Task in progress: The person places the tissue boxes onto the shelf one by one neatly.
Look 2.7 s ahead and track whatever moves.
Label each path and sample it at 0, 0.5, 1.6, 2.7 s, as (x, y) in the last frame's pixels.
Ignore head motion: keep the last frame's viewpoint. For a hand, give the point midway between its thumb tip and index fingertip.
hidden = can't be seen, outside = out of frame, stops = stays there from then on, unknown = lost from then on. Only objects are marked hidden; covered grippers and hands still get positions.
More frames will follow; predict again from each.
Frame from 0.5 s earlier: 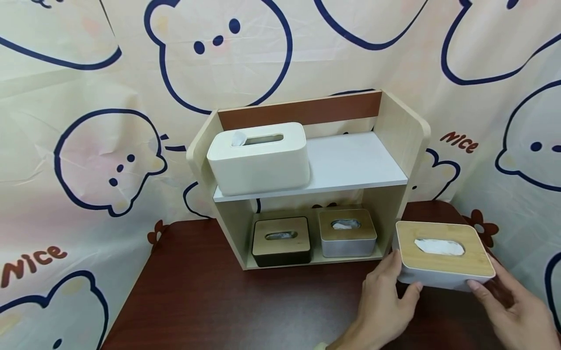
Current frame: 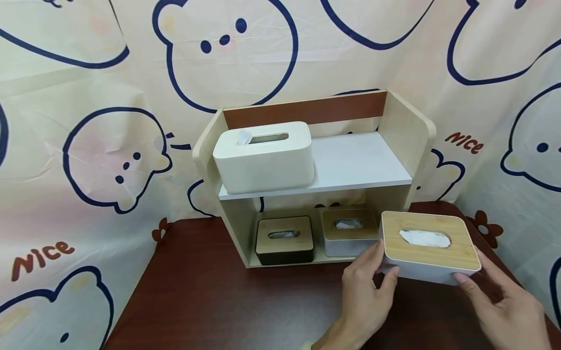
white tissue box with wooden lid: (429, 247) (403, 234) (378, 193) (368, 152)
left hand: (386, 251) (360, 240) (330, 206) (326, 158)
right hand: (465, 257) (436, 244) (412, 198) (395, 150)

